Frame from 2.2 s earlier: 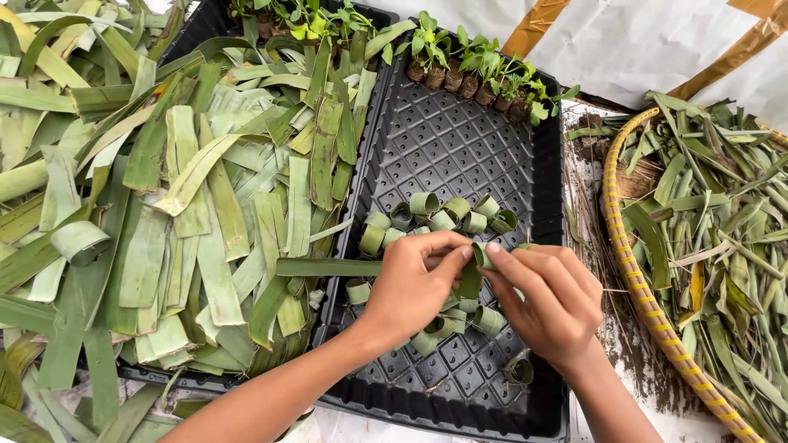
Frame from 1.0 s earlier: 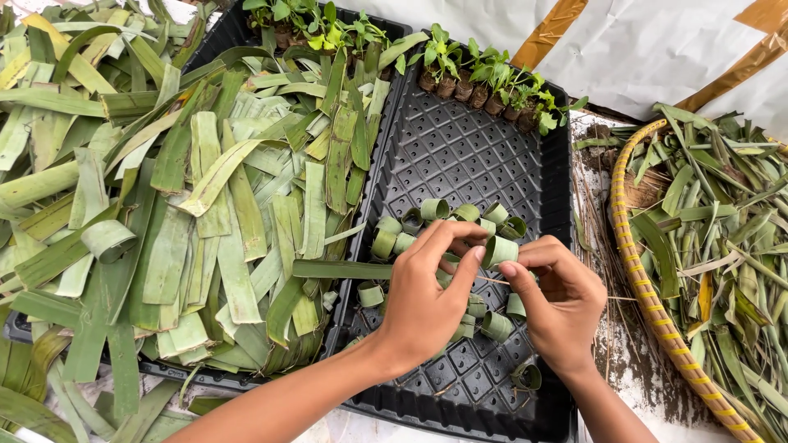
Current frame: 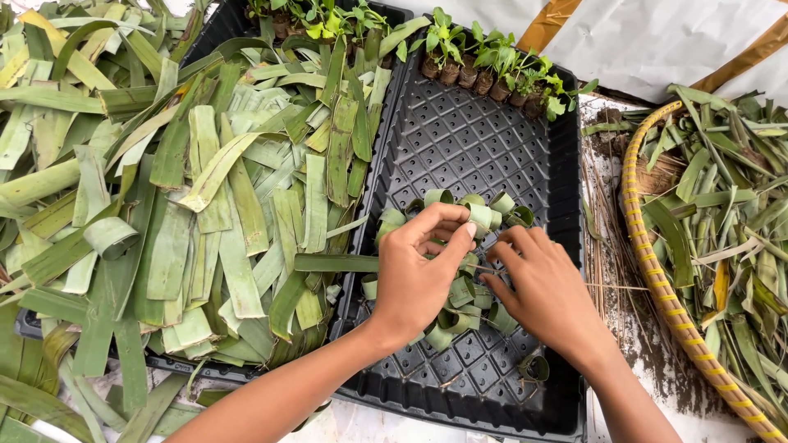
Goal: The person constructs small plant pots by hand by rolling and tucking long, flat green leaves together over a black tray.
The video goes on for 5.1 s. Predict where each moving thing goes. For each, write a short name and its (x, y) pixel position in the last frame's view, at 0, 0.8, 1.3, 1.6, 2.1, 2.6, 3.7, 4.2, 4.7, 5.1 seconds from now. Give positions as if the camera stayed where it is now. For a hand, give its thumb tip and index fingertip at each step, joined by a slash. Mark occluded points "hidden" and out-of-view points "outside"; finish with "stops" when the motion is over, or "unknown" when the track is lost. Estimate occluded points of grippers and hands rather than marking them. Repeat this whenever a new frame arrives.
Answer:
green leaf strip rolled into a ring: (480, 219) (490, 234) (497, 237) (505, 245) (504, 240) (498, 250) (496, 261) (500, 246) (501, 246) (495, 250)
thin wooden stick: (596, 285) (613, 309) (619, 313) (625, 315) (621, 314) (623, 300) hidden (626, 303) (619, 311) (624, 290)
left hand: (468, 229)/(477, 222) (485, 241)/(491, 236) (490, 255)/(493, 242) (492, 261)/(500, 252) (498, 259)/(504, 247) (490, 246)/(498, 250) (490, 257)/(495, 259) (494, 259)/(501, 241) (498, 263)/(497, 249) (494, 254)/(497, 255)
right hand: (494, 278)/(495, 265) (514, 261)/(503, 254) (516, 267)/(507, 264) (515, 271)/(509, 266) (514, 262)/(510, 266) (516, 266)/(509, 273) (513, 275)/(509, 285) (514, 263)/(510, 263) (511, 265)/(507, 267) (505, 270)/(513, 278)

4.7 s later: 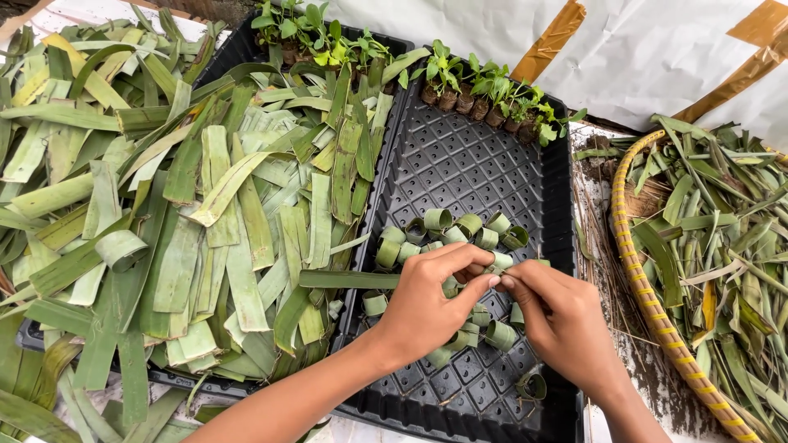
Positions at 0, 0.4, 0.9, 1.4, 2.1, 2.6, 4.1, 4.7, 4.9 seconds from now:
green leaf strip rolled into a ring: (499, 263) (493, 267) (489, 252) (504, 271) (498, 262) (481, 246) (477, 264) hidden hidden
thin wooden stick: (612, 327) (617, 307) (618, 316) (627, 319) (641, 321) hidden (609, 311) (539, 312) (528, 312)
left hand: (496, 279)/(495, 266) (493, 271)/(495, 272) (487, 262)/(481, 265) (500, 279)/(500, 278) (493, 275)/(490, 268) (480, 256)/(476, 240) (466, 270)/(485, 267) (304, 249)/(329, 242) (250, 248)/(263, 226)
right hand: (508, 282)/(505, 284) (503, 286)/(511, 294) (502, 284)/(510, 277) (521, 276)/(515, 278) (521, 281)/(523, 286) (507, 286)/(502, 286) (494, 280)/(488, 268) (368, 255)/(357, 250) (318, 226)/(304, 220)

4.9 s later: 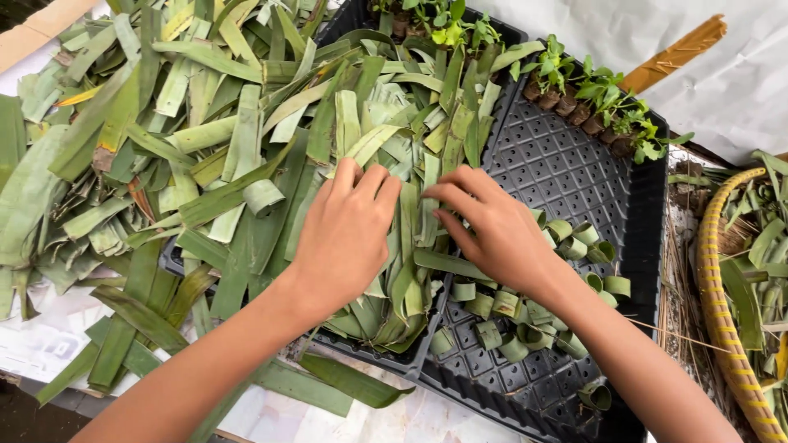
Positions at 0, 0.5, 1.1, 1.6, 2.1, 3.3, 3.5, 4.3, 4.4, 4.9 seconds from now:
pale green leaf strip: (430, 199) (430, 199) (411, 166) (463, 138) (430, 162) (562, 246) (586, 265) (569, 262) stops
thin wooden stick: (659, 330) (659, 324) (655, 319) (675, 324) (653, 318) (710, 339) (737, 346) (725, 335) (717, 336) (715, 337)
left hand: (367, 217)/(386, 199) (351, 215)/(366, 205) (381, 194)/(379, 165) (434, 165)/(433, 137) (400, 186)/(402, 171) (557, 249)/(574, 257) (585, 279)/(592, 282) (556, 264)/(577, 253) (555, 254)/(576, 245) (567, 259)/(576, 245)
right hand: (439, 208)/(428, 200) (417, 178)/(406, 160) (437, 132)/(433, 132) (502, 126)/(503, 130) (459, 143)/(472, 110) (582, 256)/(571, 265) (612, 280)/(597, 286) (594, 272)/(599, 267) (588, 275)/(593, 270) (598, 280)/(588, 283)

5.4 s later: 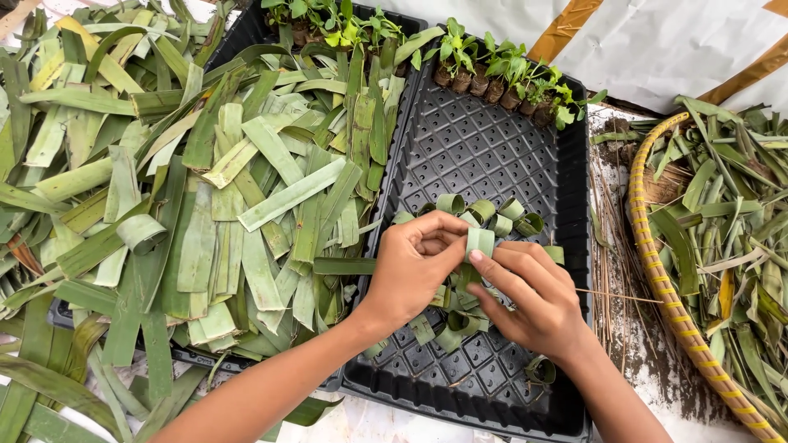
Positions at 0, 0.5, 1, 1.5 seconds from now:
pale green leaf strip: (480, 245) (480, 250) (477, 251) (500, 264)
left hand: (473, 237)/(477, 229) (465, 243)/(473, 242) (466, 244)/(471, 240) (486, 261)/(492, 259)
right hand: (473, 272)/(471, 258) (495, 263)/(498, 262) (461, 304)/(487, 263) (496, 267)/(510, 282)

